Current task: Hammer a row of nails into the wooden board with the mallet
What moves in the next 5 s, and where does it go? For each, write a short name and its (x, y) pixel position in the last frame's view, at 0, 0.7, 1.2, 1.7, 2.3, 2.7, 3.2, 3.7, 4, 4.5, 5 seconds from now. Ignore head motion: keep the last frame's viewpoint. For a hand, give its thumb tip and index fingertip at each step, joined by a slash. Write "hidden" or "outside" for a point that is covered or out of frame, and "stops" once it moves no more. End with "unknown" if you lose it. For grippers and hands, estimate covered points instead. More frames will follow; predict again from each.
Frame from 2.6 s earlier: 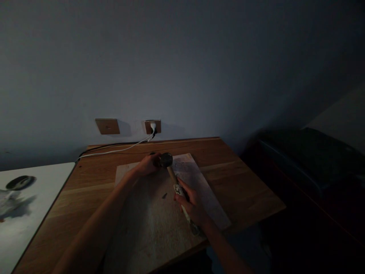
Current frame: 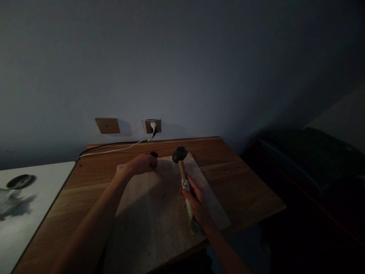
black-headed mallet with pale handle: (185, 186) (185, 186) (185, 186) (183, 187) (171, 191) (170, 194) (171, 192) (181, 187) (177, 189) (176, 189) (162, 194)
left hand: (148, 168)/(154, 170) (149, 168)/(154, 171) (153, 168)/(157, 169) (152, 171)/(157, 169) (151, 172)/(157, 161) (151, 171)/(156, 162) (150, 171)/(155, 161) (157, 197)/(157, 197) (143, 173)/(148, 173) (147, 171)/(153, 170) (146, 172)/(150, 163)
right hand: (183, 187)/(182, 173) (182, 187)/(182, 173) (183, 187)/(182, 173) (181, 189)/(180, 175) (168, 195)/(167, 179) (166, 199)/(165, 181) (168, 196)/(167, 181) (177, 187)/(178, 175) (173, 190)/(174, 176) (172, 192)/(171, 177) (159, 201)/(157, 182)

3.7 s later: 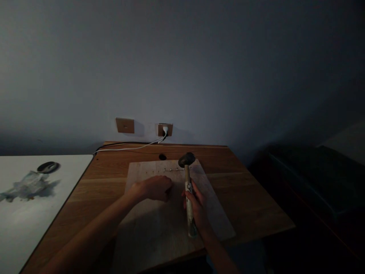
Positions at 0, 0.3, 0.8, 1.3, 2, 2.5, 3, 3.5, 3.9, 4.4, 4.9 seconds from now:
black-headed mallet with pale handle: (189, 190) (185, 191) (184, 191) (171, 194) (171, 195) (170, 195) (191, 190) (205, 191) (195, 190) (187, 190) (165, 191)
left hand: (165, 197)/(165, 196) (153, 172)/(157, 173) (156, 171)/(162, 171) (156, 171)/(160, 164) (156, 172)/(160, 164) (157, 171)/(161, 164) (167, 175)/(171, 168) (188, 199)/(187, 204) (165, 181)/(169, 184) (152, 181)/(156, 181) (151, 171)/(153, 170)
right hand: (185, 189)/(186, 178) (181, 191)/(182, 179) (180, 193)/(179, 179) (168, 200)/(166, 183) (167, 200)/(165, 184) (167, 200)/(166, 182) (186, 193)/(194, 178) (201, 191)/(208, 181) (192, 190)/(196, 178) (184, 191)/(189, 177) (162, 194)/(163, 177)

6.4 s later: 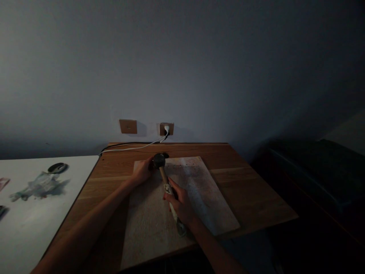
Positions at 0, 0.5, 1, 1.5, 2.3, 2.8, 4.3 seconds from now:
black-headed mallet with pale handle: (168, 190) (174, 185) (175, 185) (170, 188) (166, 190) (164, 191) (181, 204)
left hand: (154, 169)/(157, 161) (156, 176)/(159, 170) (149, 173)/(154, 172) (146, 169)/(150, 168) (151, 170)/(152, 165) (148, 171)/(152, 160) (151, 171)/(153, 164)
right hand: (165, 194)/(163, 179) (170, 187)/(172, 173) (171, 187)/(171, 173) (166, 190)/(166, 175) (162, 196)/(161, 178) (161, 197)/(159, 179) (179, 204)/(179, 197)

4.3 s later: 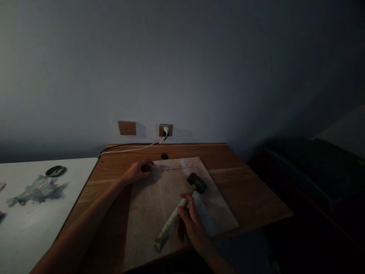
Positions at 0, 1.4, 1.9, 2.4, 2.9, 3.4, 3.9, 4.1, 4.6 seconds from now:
black-headed mallet with pale handle: (181, 205) (181, 204) (182, 219) stops
square wooden board: (175, 205) (175, 205) (175, 205) (175, 205) (175, 205) (175, 205) (176, 204) (194, 201) (235, 188)
left hand: (151, 172)/(153, 166) (140, 159)/(140, 157) (139, 158)/(139, 157) (136, 159)/(136, 158) (136, 159)/(136, 157) (132, 163)/(130, 159) (144, 188)/(143, 181) (159, 189)/(159, 182) (205, 189)/(207, 183)
right hand: (180, 206)/(180, 198) (186, 204)/(181, 198) (200, 209)/(193, 202) (201, 211)/(192, 207) (201, 212)/(192, 208) (198, 212)/(193, 209) (201, 222)/(198, 208) (215, 218)/(211, 205) (254, 200)/(247, 194)

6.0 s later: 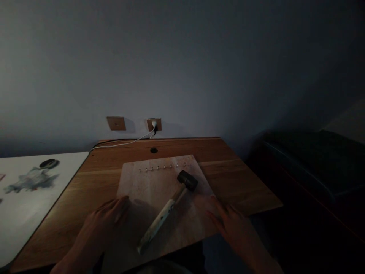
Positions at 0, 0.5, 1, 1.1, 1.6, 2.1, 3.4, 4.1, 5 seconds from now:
bunch of small metal nails: (161, 167) (161, 167) (161, 167) (161, 167) (156, 169) (156, 169) (152, 170) (148, 169) hidden
left hand: (125, 211)/(130, 203) (130, 175)/(136, 167) (133, 171)/(139, 169) (136, 170)/(140, 167) (141, 169)/(139, 172) (142, 171)/(147, 173) (144, 171)/(147, 172) (142, 172)/(150, 171) unknown
right hand: (210, 216)/(209, 201) (187, 166)/(187, 168) (175, 163)/(174, 164) (173, 165)/(171, 165) (171, 163)/(169, 167) (164, 167)/(164, 171) (158, 169)/(156, 173) (151, 168)/(147, 171) (151, 170)/(148, 174)

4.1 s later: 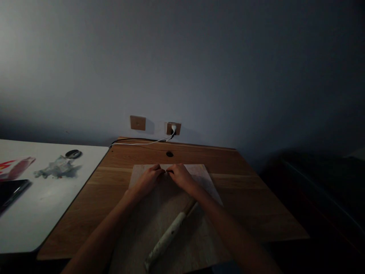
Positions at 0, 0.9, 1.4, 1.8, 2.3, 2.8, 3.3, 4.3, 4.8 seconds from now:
square wooden board: (174, 216) (174, 216) (174, 216) (174, 216) (174, 216) (174, 216) (174, 216) (140, 201) (121, 200)
bunch of small metal nails: (165, 173) hidden hidden hidden hidden hidden (174, 196) stops
right hand: (169, 172)/(165, 175) (169, 174)/(165, 178) (158, 168)/(151, 169) (159, 166)/(153, 165) (210, 192)/(204, 189) (225, 210)/(224, 198) (226, 218)/(223, 206) (194, 222)/(191, 209) (176, 224)/(171, 212)

